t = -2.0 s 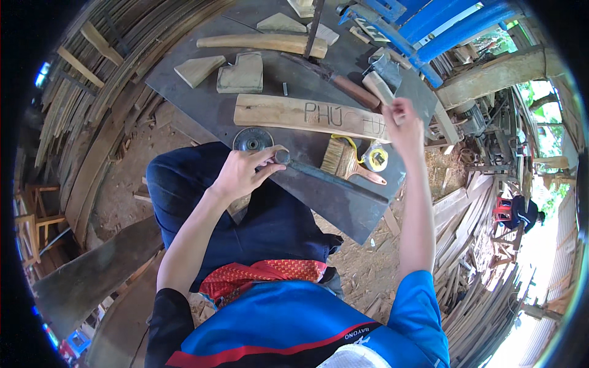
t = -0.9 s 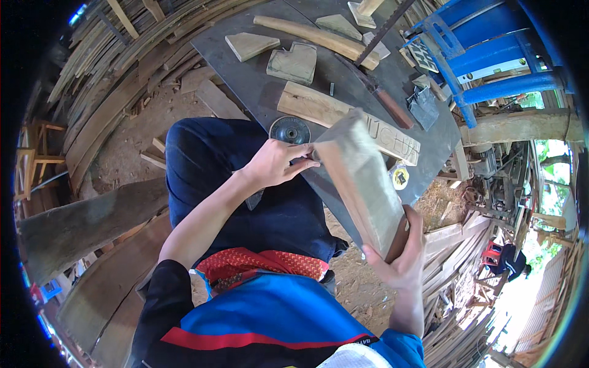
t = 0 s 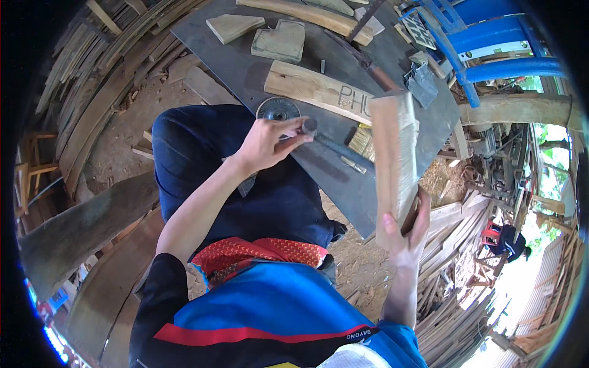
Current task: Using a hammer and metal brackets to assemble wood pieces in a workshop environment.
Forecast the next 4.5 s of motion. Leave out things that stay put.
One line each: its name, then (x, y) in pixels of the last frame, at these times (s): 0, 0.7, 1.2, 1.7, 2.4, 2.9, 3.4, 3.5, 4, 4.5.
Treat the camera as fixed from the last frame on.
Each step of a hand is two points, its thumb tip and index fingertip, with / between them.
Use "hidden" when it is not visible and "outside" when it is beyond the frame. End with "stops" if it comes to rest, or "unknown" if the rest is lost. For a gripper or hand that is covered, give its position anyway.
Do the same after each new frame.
metal hammer with dark handle: (337, 149) (344, 93) (325, 80) (315, 90) (262, 63) (263, 145) (314, 190) (315, 187) (346, 169) (338, 179)
thick wooden block: (396, 166) (406, 174) (376, 172) (365, 160) (389, 107) (393, 116) stops
small narrow metal bracket: hidden (296, 136) (296, 136) (296, 136) (296, 136) (296, 136) (296, 136) (296, 136) (303, 144) (303, 150)
left hand: (307, 140)/(307, 121) (304, 88)/(295, 93) (271, 94)/(274, 95) (260, 114)/(263, 113) (210, 104)/(208, 99) (233, 154)/(230, 142) (289, 196)/(293, 172) (287, 188)/(295, 161) (295, 147)/(295, 140) (295, 152)/(292, 145)
right hand: (386, 214)/(412, 181) (398, 203)/(415, 190) (368, 202)/(393, 187) (361, 197)/(389, 181) (375, 127)/(405, 122) (316, 133)/(346, 99) (319, 201)/(330, 193) (324, 198)/(337, 194) (347, 194)/(351, 197) (339, 199)/(344, 206)

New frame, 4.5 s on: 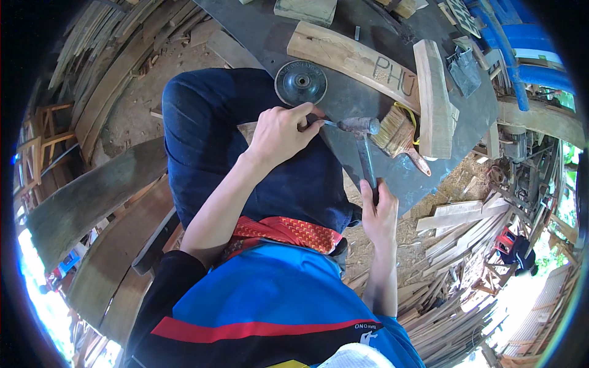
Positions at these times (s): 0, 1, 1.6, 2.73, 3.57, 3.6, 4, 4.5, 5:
metal hammer with dark handle: (365, 159) (362, 157) (360, 164) hidden (374, 171) (374, 172) (377, 172) (367, 170) (369, 172)
thick wooden block: (433, 99) (433, 99) (433, 99) (383, 177) (426, 175) (426, 175) (451, 154) (424, 72) (432, 73)
left hand: (320, 123)/(317, 116) (347, 131)/(360, 89) (371, 128)/(355, 133) (366, 141)/(355, 131) (375, 129)/(362, 132) (375, 128)/(361, 132) (377, 126)/(361, 135) (359, 117)/(341, 129) (360, 120)/(346, 134)
right hand: (363, 181)/(368, 189) (362, 181)/(369, 186) (360, 184)/(375, 183) (388, 233)/(423, 195) (405, 231)/(442, 199) (408, 228)/(443, 197) (435, 190)/(464, 174) (423, 99)/(450, 95) (388, 145)/(407, 130)

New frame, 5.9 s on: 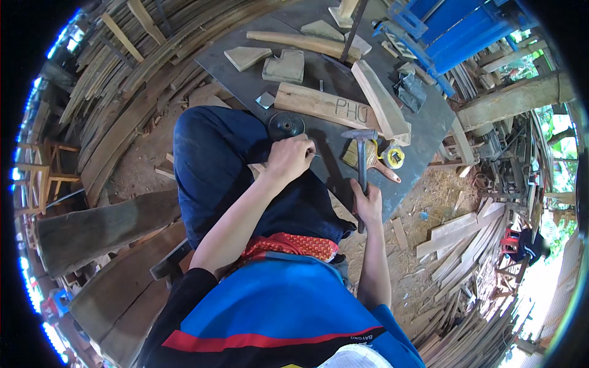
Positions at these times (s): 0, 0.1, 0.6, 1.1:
small narrow metal bracket: (315, 155) (316, 154) (344, 117) hidden
left hand: (312, 153)/(310, 151) (312, 152)/(308, 151) (329, 103)/(327, 98) (237, 92)/(239, 90)

